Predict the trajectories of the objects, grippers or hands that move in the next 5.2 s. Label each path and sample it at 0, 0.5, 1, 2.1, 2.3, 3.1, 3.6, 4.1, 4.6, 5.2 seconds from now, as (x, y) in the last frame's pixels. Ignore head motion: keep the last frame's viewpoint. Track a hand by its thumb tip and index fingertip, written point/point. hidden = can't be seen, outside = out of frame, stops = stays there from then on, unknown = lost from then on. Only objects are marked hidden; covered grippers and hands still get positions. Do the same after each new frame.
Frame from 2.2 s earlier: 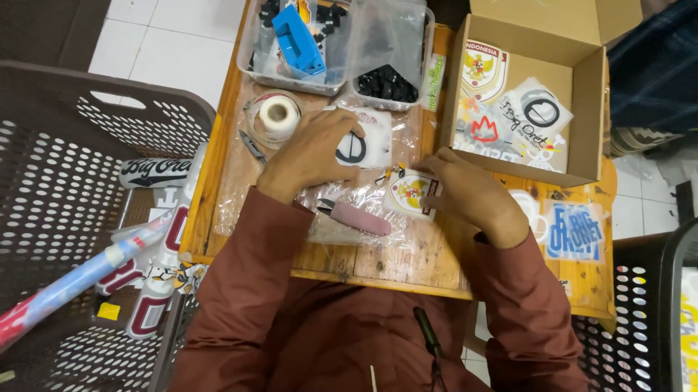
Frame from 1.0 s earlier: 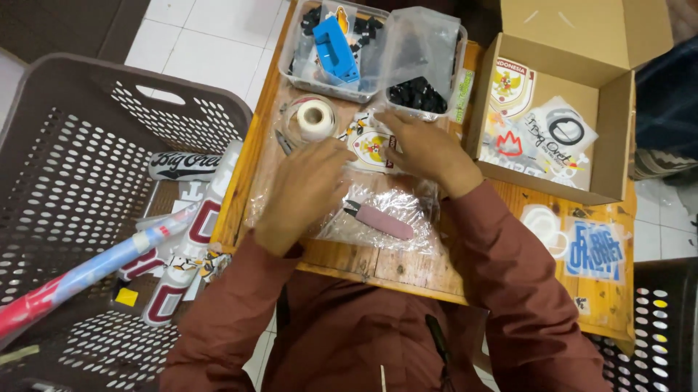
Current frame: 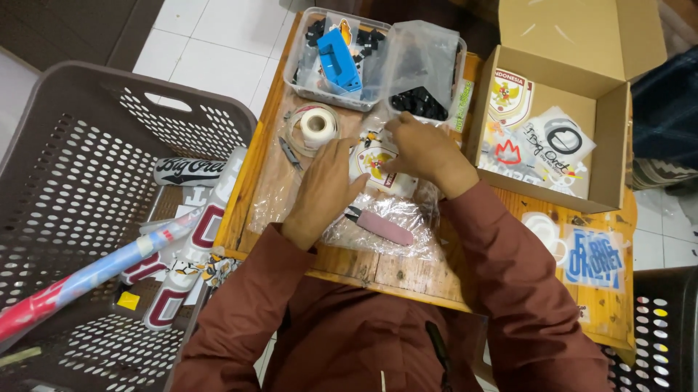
Indonesia emblem sticker stack: (378, 167) (380, 158) (380, 150) (391, 150) (391, 152) (388, 160) (397, 162) (388, 152) stops
black Big Oret stickers: (557, 143) (557, 143) (557, 143) (557, 143) (557, 143) (557, 143) (557, 143) (553, 137) (578, 124) (483, 151)
left hand: (365, 178)/(357, 143) (381, 179)/(375, 146) (367, 167)/(361, 138) (376, 171)/(355, 114) (381, 174)/(373, 135) (377, 162)/(376, 126) (381, 166)/(375, 154) (443, 134)/(447, 115) (431, 127)/(434, 122) (449, 148)/(448, 102)
right hand: (384, 171)/(388, 132) (391, 172)/(388, 151) (433, 125)/(423, 120) (405, 168)/(408, 149) (396, 173)/(404, 141) (390, 169)/(411, 141) (418, 157)/(436, 137) (559, 142)/(584, 109) (585, 130)/(606, 124) (500, 152)/(493, 137)

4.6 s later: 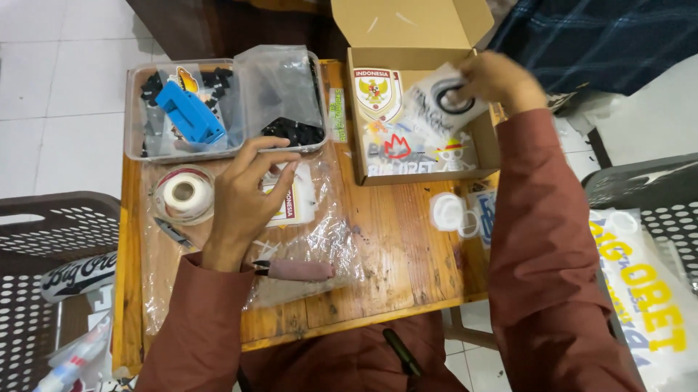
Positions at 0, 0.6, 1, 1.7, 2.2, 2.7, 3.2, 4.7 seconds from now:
black Big Oret stickers: (445, 100) (360, 165) (329, 180) (324, 172) (323, 171) (308, 160) (316, 183) (308, 168)
white Big Oret stickers: hidden hidden hidden (431, 117) (437, 109) (384, 130) (327, 153) (307, 146)
left hand: (295, 164)/(296, 159) (318, 181)/(300, 135) (315, 174)/(319, 171) (306, 168)/(311, 168) (304, 167)/(308, 170) (291, 166)/(304, 150) (309, 172)/(309, 177) (297, 163)/(293, 169)
right hand: (453, 103)/(467, 92) (374, 161)/(364, 148) (380, 122)/(367, 112) (431, 133)/(450, 93) (440, 119)/(453, 104) (394, 135)/(397, 108) (336, 141)/(331, 133) (445, 211)/(443, 205)

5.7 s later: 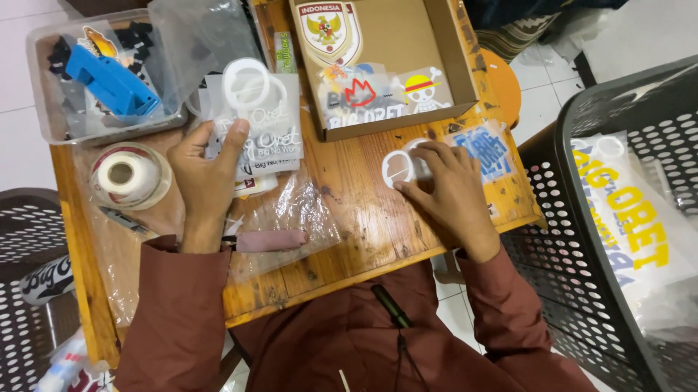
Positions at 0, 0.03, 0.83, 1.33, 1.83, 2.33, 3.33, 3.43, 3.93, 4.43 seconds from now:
black Big Oret stickers: (257, 131) (257, 130) (260, 130) (261, 131) (284, 149) (274, 140) (271, 139) (271, 138) (247, 115) (259, 115)
white Big Oret stickers: (251, 103) (251, 103) (257, 103) (258, 103) (288, 130) (299, 105) (294, 113) (293, 113) (318, 102) (352, 107)
white ring logo sticker: (399, 169) (399, 169) (367, 177) stops
pile of white ring stickers: (422, 158) (422, 158) (415, 167) (414, 165) (378, 175) stops
left hand: (243, 123)/(241, 129) (243, 123)/(241, 129) (248, 123)/(245, 130) (252, 125)/(249, 135) (283, 140)/(273, 140) (267, 129)/(262, 128) (264, 127)/(265, 130) (254, 125)/(264, 130) (232, 114)/(239, 113) (241, 120)/(234, 101)
right hand: (397, 189)/(411, 157) (397, 189)/(411, 158) (406, 185)/(434, 156) (411, 177)/(418, 156) (310, 120)/(319, 97) (341, 83)/(343, 74) (328, 100)/(330, 89) (329, 98)/(331, 85) (348, 84)/(350, 73) (383, 73)/(379, 65)

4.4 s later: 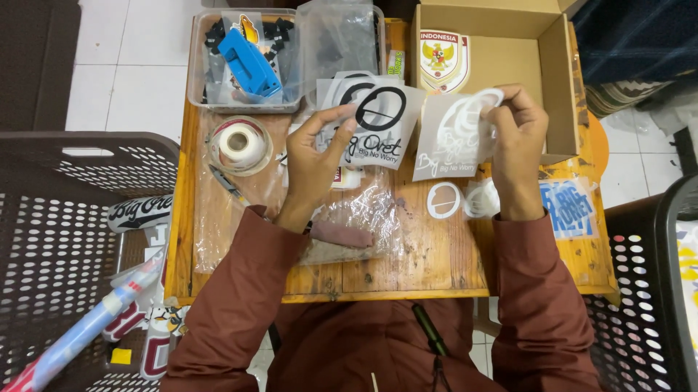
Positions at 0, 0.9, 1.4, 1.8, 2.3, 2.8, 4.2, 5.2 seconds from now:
black Big Oret stickers: (372, 121) (365, 123) (350, 113) (369, 129) (401, 114) (364, 96) (401, 121) (388, 128)
white Big Oret stickers: (456, 133) (430, 145) (377, 200) (371, 197) stops
overlapping black and white Big Oret stickers: hidden (416, 155) (378, 214) stops
left hand: (355, 122)/(354, 105) (340, 119)/(353, 124) (322, 108)/(324, 98) (343, 116)/(341, 103) (341, 118)/(344, 100) (336, 115)/(335, 95) (355, 130)/(357, 117) (361, 130)/(365, 115)
right hand: (489, 107)/(487, 99) (455, 126)/(456, 114) (388, 182)/(384, 166) (386, 163)/(395, 134) (424, 122)/(430, 121) (495, 87)/(498, 94) (427, 124)/(434, 112) (414, 146)/(419, 139)

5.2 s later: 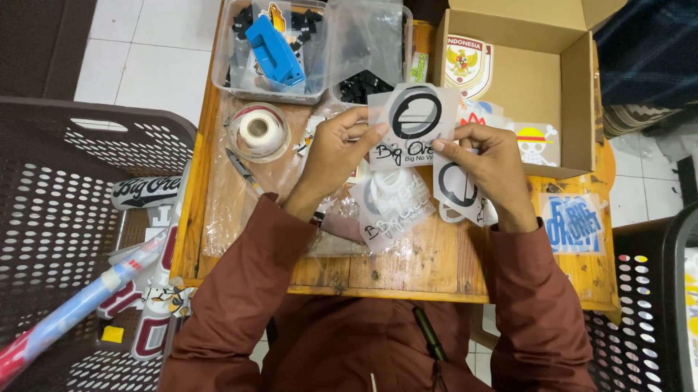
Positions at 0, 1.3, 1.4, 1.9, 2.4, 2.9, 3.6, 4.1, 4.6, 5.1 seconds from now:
left hand: (386, 127)/(392, 112) (386, 125)/(390, 121) (384, 124)/(388, 120) (386, 126)/(390, 121) (393, 137)/(399, 128) (390, 133)/(402, 131) (384, 132)/(397, 127) (387, 131)/(401, 129) (395, 141)/(404, 134) (389, 132)/(401, 128)
right hand: (435, 148)/(440, 142) (439, 140)/(453, 135) (447, 132)/(465, 139) (442, 136)/(448, 118) (430, 145)/(434, 125) (428, 149)/(433, 132) (430, 148)/(434, 132) stops

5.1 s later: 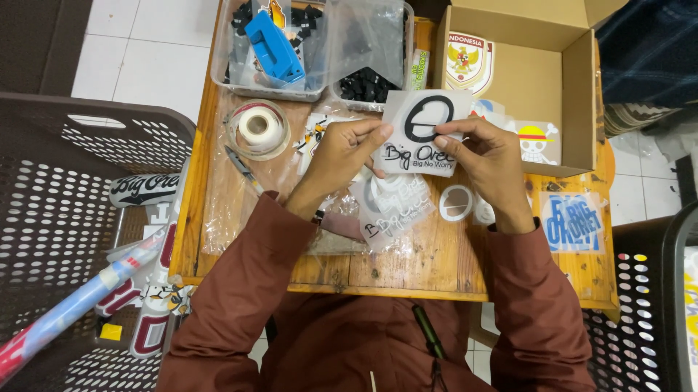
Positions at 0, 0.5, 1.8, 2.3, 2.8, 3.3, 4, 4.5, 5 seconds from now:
black Big Oret stickers: (424, 131) (425, 131) (426, 131) (427, 129) (396, 94) (384, 86) (377, 72) (378, 77) (379, 79)
white Big Oret stickers: (395, 194) (395, 194) (395, 194) (395, 194) (395, 194) (388, 187) (516, 85) (529, 74) (522, 84)
left hand: (391, 129)/(402, 126) (391, 129)/(400, 125) (392, 132)/(405, 126) (400, 146)/(406, 127) (371, 117)/(374, 102) (365, 107)/(365, 95) (355, 98)/(355, 89) stops
right hand: (434, 140)/(437, 124) (439, 138)/(441, 124) (433, 143)/(441, 132) (432, 142)/(441, 131) (440, 140)/(443, 139) (413, 187)/(413, 162) (537, 90)/(543, 95) (561, 74)/(571, 65) (415, 191)/(419, 179)

